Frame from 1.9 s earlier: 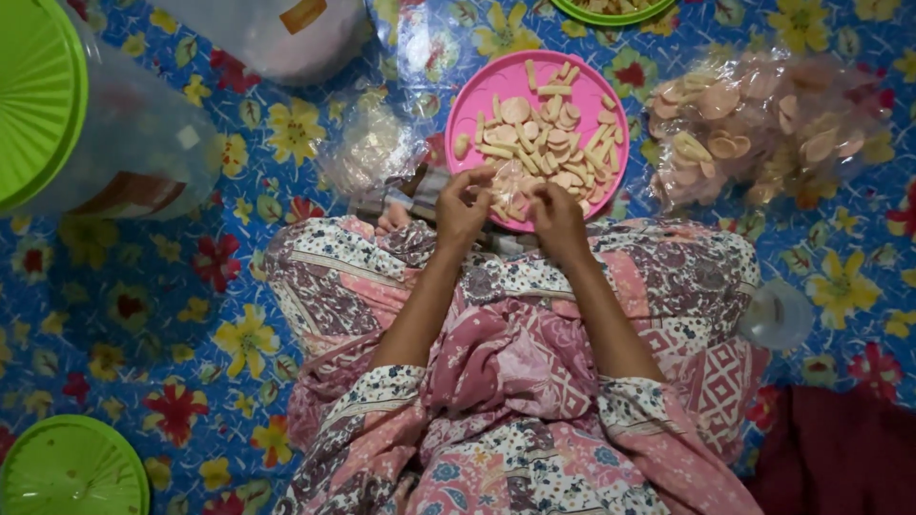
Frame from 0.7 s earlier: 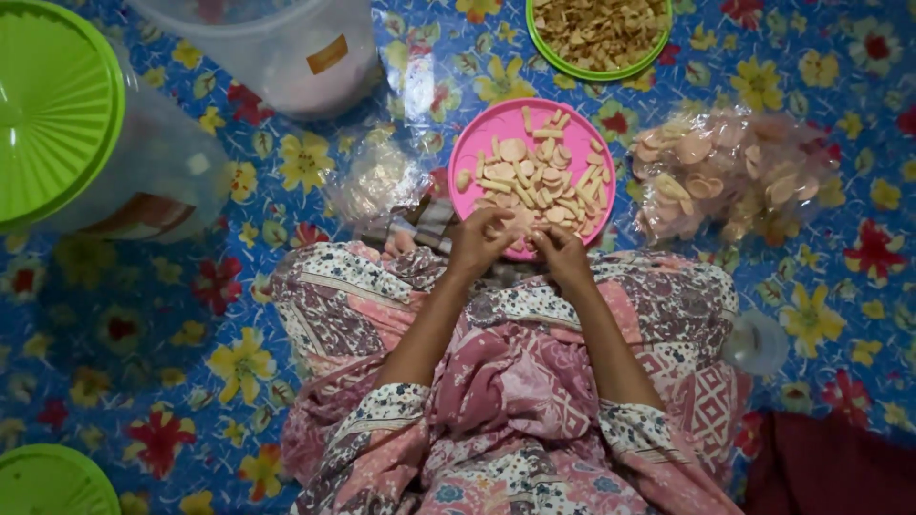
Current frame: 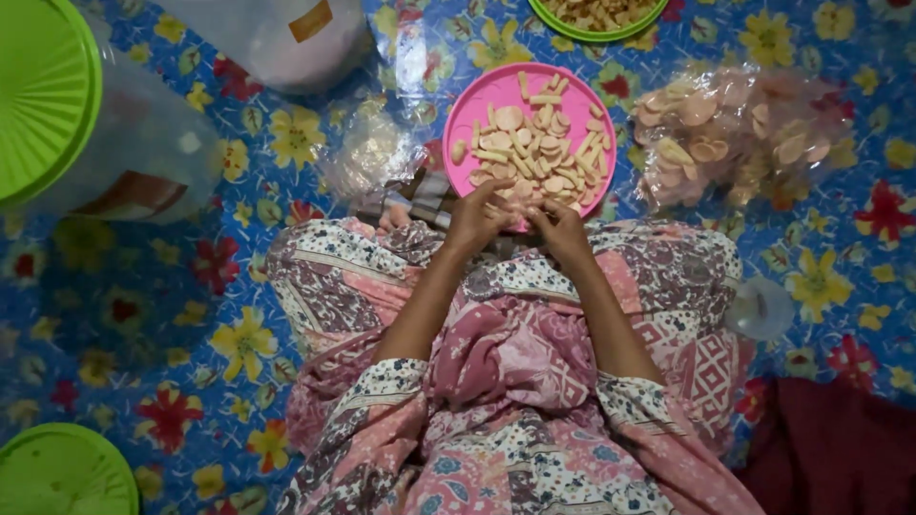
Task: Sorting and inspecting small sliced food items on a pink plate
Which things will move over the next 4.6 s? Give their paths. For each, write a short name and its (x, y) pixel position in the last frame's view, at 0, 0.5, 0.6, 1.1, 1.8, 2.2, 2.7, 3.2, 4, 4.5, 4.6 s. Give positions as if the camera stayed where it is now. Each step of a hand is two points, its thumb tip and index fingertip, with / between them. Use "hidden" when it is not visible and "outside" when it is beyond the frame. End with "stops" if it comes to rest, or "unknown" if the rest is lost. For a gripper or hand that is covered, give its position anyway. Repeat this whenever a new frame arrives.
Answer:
small clear plastic snack bag: (521, 206) (515, 206) (515, 210) (518, 203) (522, 206) (523, 201) (502, 196) (503, 192) (515, 197) stops
left hand: (517, 221)/(513, 180) (520, 215)/(513, 173) (523, 216)/(517, 178) (511, 210)/(509, 167) (511, 202)/(512, 169) (512, 206)/(519, 188) (490, 189)/(490, 170) (496, 191)/(494, 168) (504, 205)/(503, 180) (508, 207)/(505, 182) (512, 206)/(506, 181)

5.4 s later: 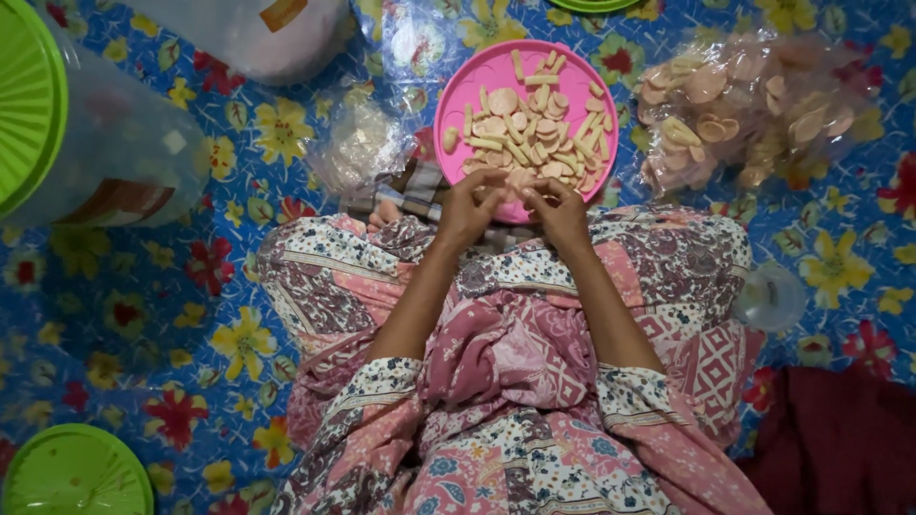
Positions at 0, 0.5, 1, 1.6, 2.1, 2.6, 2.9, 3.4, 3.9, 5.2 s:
small clear plastic snack bag: (515, 187) (513, 194) (508, 195) (508, 196) (500, 202) (501, 216) (498, 212) (497, 209) (785, 129) hidden
left hand: (507, 194)/(509, 174) (509, 207)/(501, 163) (511, 197)/(495, 151) (510, 190)/(490, 146) (498, 191)/(488, 154) (511, 192)/(504, 185) (501, 185)/(495, 185) (493, 179)/(495, 191) (481, 162)/(488, 163) (420, 145)/(421, 135)
right hand: (522, 190)/(525, 186) (530, 193)/(528, 190) (513, 200)/(521, 193) (515, 202)/(522, 185) (513, 194)/(517, 184) (515, 201)/(521, 197) (522, 199)/(527, 201) (520, 199)/(526, 201) (781, 122)/(798, 123) (521, 197)/(521, 191)

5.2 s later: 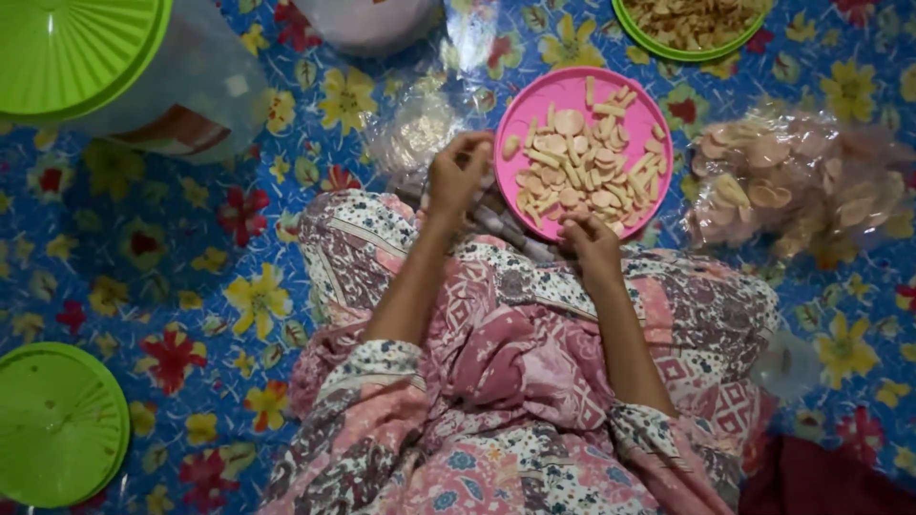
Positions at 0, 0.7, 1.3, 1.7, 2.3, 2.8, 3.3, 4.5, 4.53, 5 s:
small clear plastic snack bag: hidden hidden hidden hidden (430, 98) (543, 161) (557, 203) (559, 210) (563, 213) (565, 220)
left hand: (490, 149)/(493, 139) (426, 157)/(413, 151) (439, 159)/(436, 139) (446, 145)/(432, 101) (433, 106)/(430, 109) (521, 166)/(521, 170) (531, 180)/(530, 187) (546, 190)/(546, 182) (553, 199)/(552, 192) (572, 227)/(571, 222)
right hand: (565, 221)/(565, 214) (557, 219)/(556, 214) (559, 223)/(557, 217) (555, 230)/(553, 224) (547, 232)/(546, 223) (601, 208)/(565, 205) (580, 208)/(581, 209) (578, 219)/(582, 213) (575, 219)/(580, 213) (560, 233)/(564, 226)

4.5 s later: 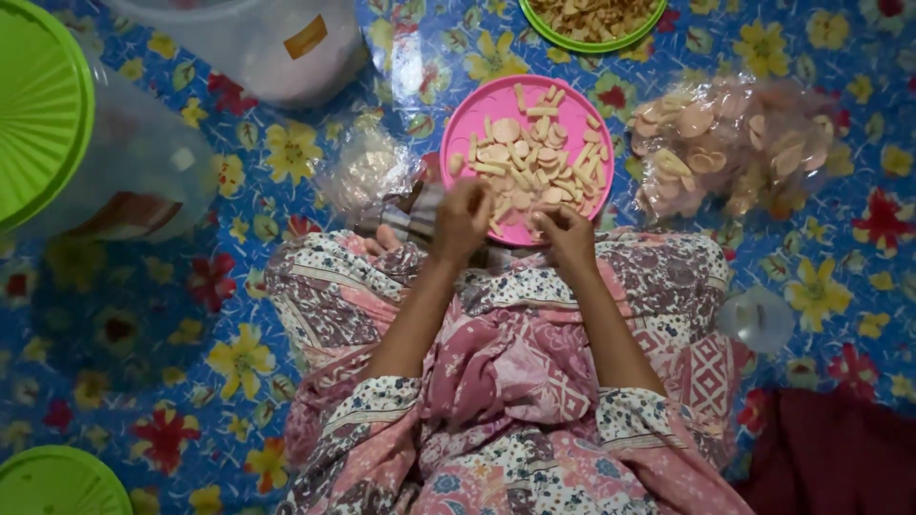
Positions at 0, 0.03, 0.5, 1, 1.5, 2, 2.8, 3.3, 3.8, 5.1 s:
left hand: (495, 194)/(493, 187) (503, 202)/(501, 195) (526, 225)/(525, 220) (516, 216)/(517, 215) (513, 214)/(504, 213) (504, 208)/(505, 194) (518, 224)/(517, 203) (491, 187)/(479, 168) (506, 208)/(504, 187) (514, 226)/(517, 200)
right hand: (533, 216)/(536, 209) (530, 216)/(534, 210) (519, 232)/(522, 225) (519, 224)/(524, 222) (524, 217)/(522, 212) (537, 225)/(528, 210) (551, 222)/(538, 204) (548, 202)/(555, 187) (543, 208)/(552, 196) (521, 220)/(529, 210)

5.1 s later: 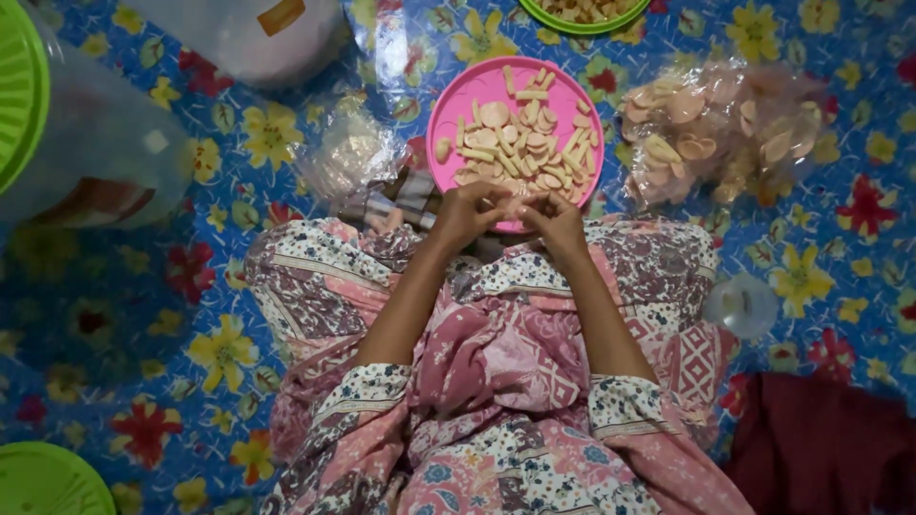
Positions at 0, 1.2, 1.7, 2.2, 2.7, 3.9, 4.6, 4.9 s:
small clear plastic snack bag: (511, 206) (493, 184) (507, 196) (515, 205) (512, 203) (516, 203) (492, 201) (489, 198)
left hand: (508, 215)/(512, 189) (483, 182)/(478, 160) (493, 193)/(489, 168) (500, 203)/(496, 178) (504, 201)/(504, 179) (509, 202)/(512, 181) (480, 187)/(482, 169) (480, 189)/(481, 168)
right hand: (515, 210)/(523, 198) (510, 203)/(508, 188) (524, 195)/(531, 184) (523, 204)/(533, 185) (517, 203)/(528, 186) (512, 204)/(533, 176) (518, 211)/(520, 192) (523, 199)/(527, 185)

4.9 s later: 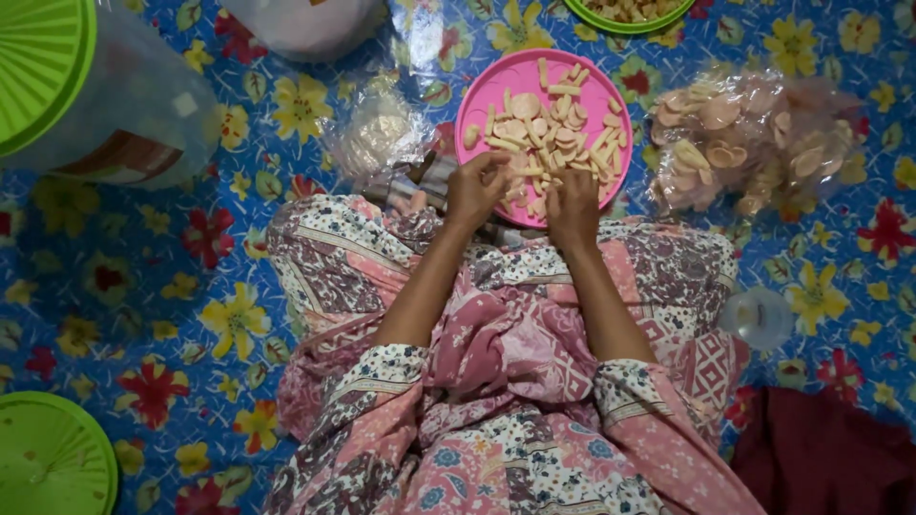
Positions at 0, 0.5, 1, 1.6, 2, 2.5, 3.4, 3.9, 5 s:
small clear plastic snack bag: (518, 185) (519, 184) (526, 184) (532, 190) (537, 196) (536, 199) (524, 202) stops
left hand: (510, 175)/(513, 154) (515, 176)/(516, 158) (517, 178)/(523, 154) (524, 187)/(515, 142) (534, 201)/(531, 161) (529, 201)/(528, 182) (529, 198)/(524, 182) (530, 196)/(528, 182) (530, 184)/(527, 172)
right hand: (550, 190)/(555, 175) (534, 187)/(538, 178) (553, 189)/(552, 181) (552, 194)/(549, 186) (552, 193)/(549, 185) (551, 189)/(547, 182) (529, 205)/(545, 172) (532, 210)/(549, 176) (537, 195)/(536, 187)

